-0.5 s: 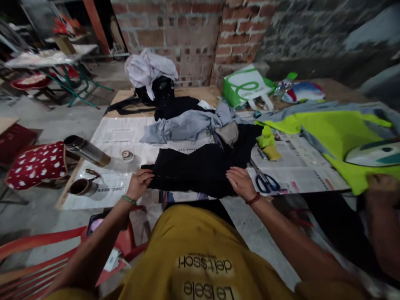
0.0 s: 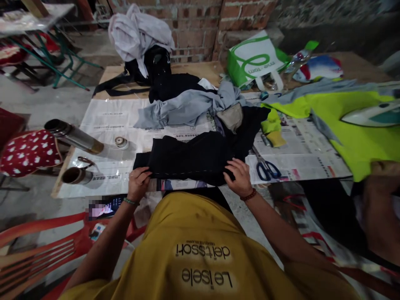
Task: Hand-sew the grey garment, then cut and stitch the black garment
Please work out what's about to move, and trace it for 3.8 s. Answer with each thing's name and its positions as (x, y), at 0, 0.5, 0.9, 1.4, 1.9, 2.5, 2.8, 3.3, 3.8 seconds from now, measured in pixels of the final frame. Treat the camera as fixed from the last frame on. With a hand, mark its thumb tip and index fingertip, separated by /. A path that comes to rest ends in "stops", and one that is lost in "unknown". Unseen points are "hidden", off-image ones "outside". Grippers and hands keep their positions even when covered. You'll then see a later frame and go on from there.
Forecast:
left hand: (148, 175)/(151, 174) (146, 176)/(149, 172) (147, 178)/(150, 172) (147, 170)/(149, 170) (148, 166)/(149, 164) (211, 164)/(215, 161) (209, 167)/(212, 166) (211, 169)/(214, 170) (207, 172)/(207, 174)
right hand: (225, 172)/(222, 168) (220, 171)/(215, 170) (223, 171)/(218, 172) (223, 162)/(222, 162) (223, 159)/(222, 162) (226, 161)/(223, 163) (219, 173)/(217, 173) (216, 170)/(212, 171) (225, 174)/(223, 176)

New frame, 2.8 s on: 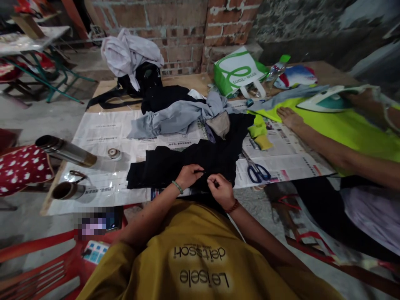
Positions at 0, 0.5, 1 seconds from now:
left hand: (201, 173)/(204, 172) (203, 175)/(206, 176) (200, 178)/(200, 180)

